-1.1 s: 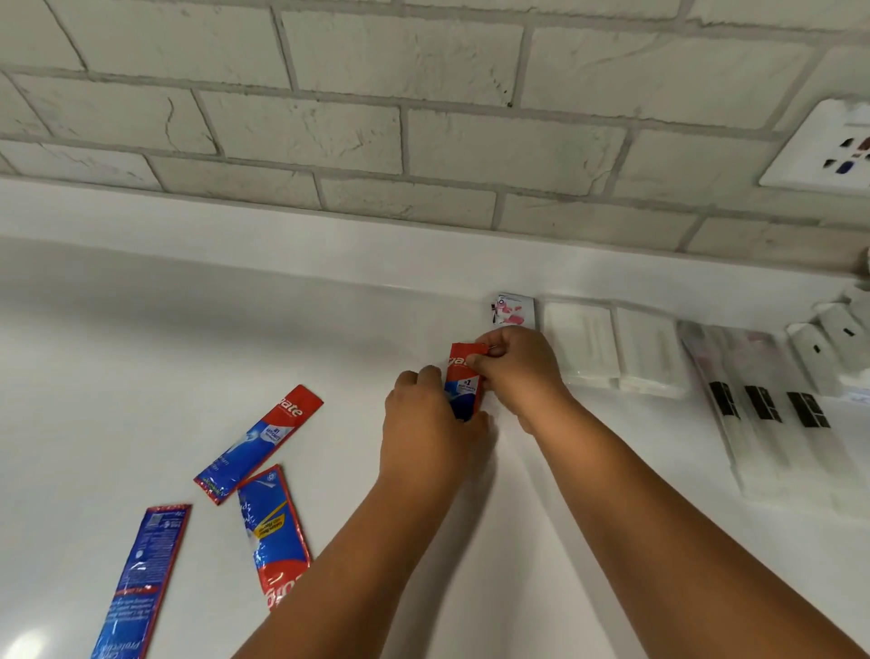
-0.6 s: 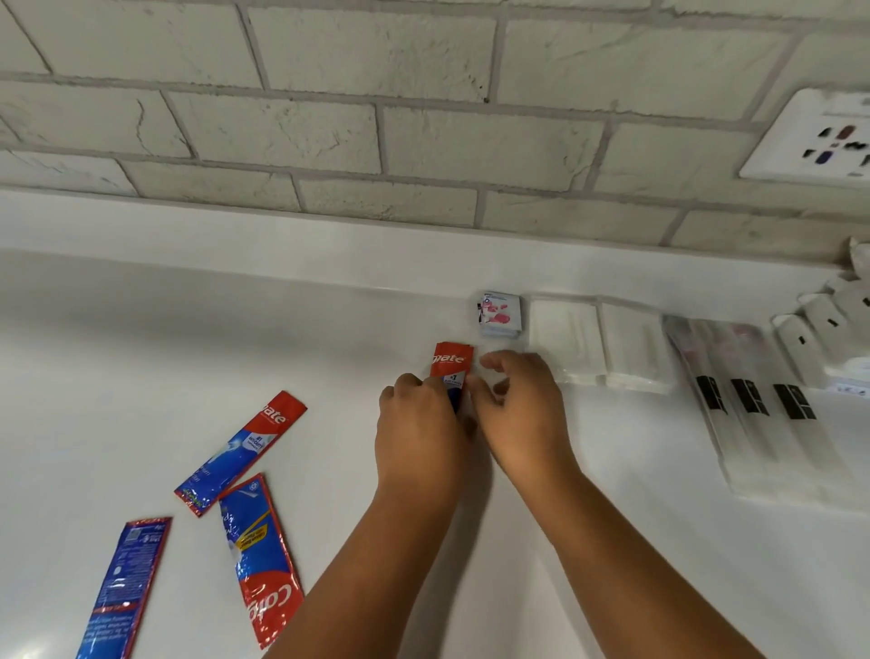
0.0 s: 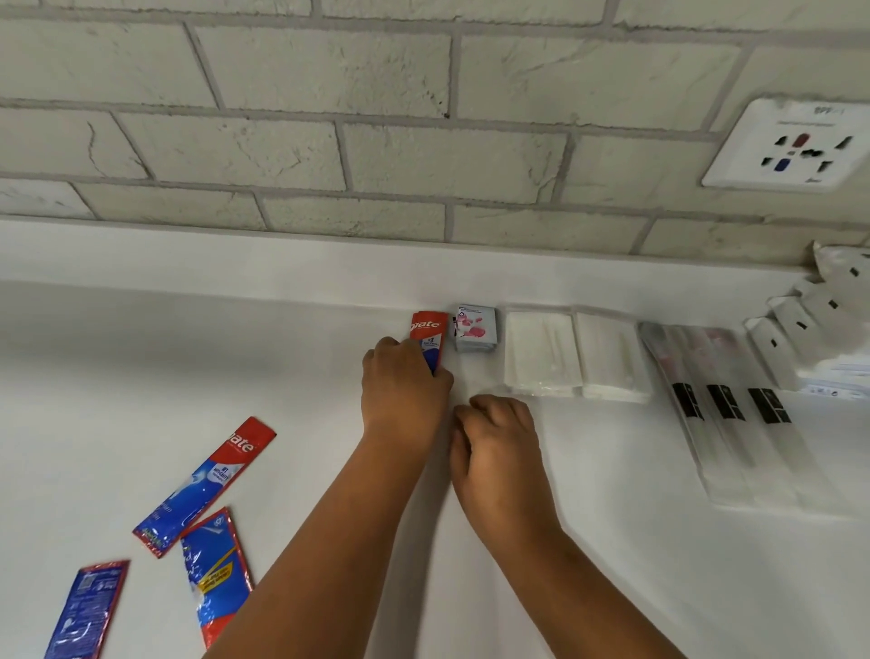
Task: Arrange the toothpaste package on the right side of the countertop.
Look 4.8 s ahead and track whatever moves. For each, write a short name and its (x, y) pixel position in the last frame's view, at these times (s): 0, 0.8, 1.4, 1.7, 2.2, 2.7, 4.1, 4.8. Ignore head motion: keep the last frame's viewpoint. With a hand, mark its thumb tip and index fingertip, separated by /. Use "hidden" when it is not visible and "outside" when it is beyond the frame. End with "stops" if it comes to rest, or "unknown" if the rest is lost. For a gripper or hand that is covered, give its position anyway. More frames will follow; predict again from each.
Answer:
Colgate sachet with yellow label: (219, 582) (219, 582) (219, 582) (212, 604) (253, 645) (344, 636) hidden hidden
dark blue and red Colgate sachet: (86, 618) (86, 618) (86, 618) (123, 606) (149, 622) outside outside outside
left hand: (442, 360)/(417, 352) (447, 355)/(414, 337) (177, 558)/(165, 525) outside/(37, 652) outside outside (348, 644)/(330, 636) (223, 509)/(191, 466)
right hand: (451, 428)/(456, 418) (449, 434)/(458, 419) (274, 575)/(288, 535) (194, 656)/(216, 591) outside/(262, 614) (376, 628)/(341, 608) outside/(391, 577) (268, 534)/(305, 473)

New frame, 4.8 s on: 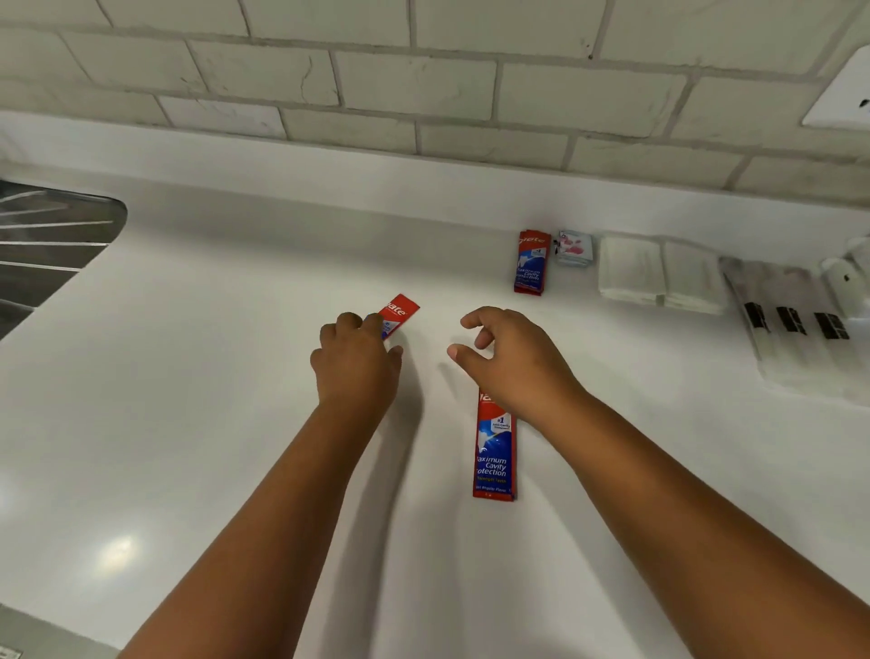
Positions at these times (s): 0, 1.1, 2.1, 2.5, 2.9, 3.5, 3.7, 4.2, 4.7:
red and blue Colgate sachet: (382, 326) (500, 412) (493, 432) (497, 431) (495, 414) (484, 288) (490, 268) (504, 257) (505, 257)
left hand: (395, 341)/(371, 313) (508, 417)/(490, 415) (497, 439)/(476, 434) (499, 438)/(476, 424) (501, 421)/(478, 406) (495, 292)/(472, 280) (499, 270)/(479, 258) (510, 255)/(490, 242) (509, 250)/(491, 241)
right hand: (450, 337)/(465, 312) (503, 394)/(507, 400) (485, 407)/(512, 399) (492, 405)/(513, 406) (491, 390)/(510, 401) (534, 286)/(538, 271) (524, 281)/(528, 260) (520, 288)/(525, 269) (519, 287)/(526, 269)

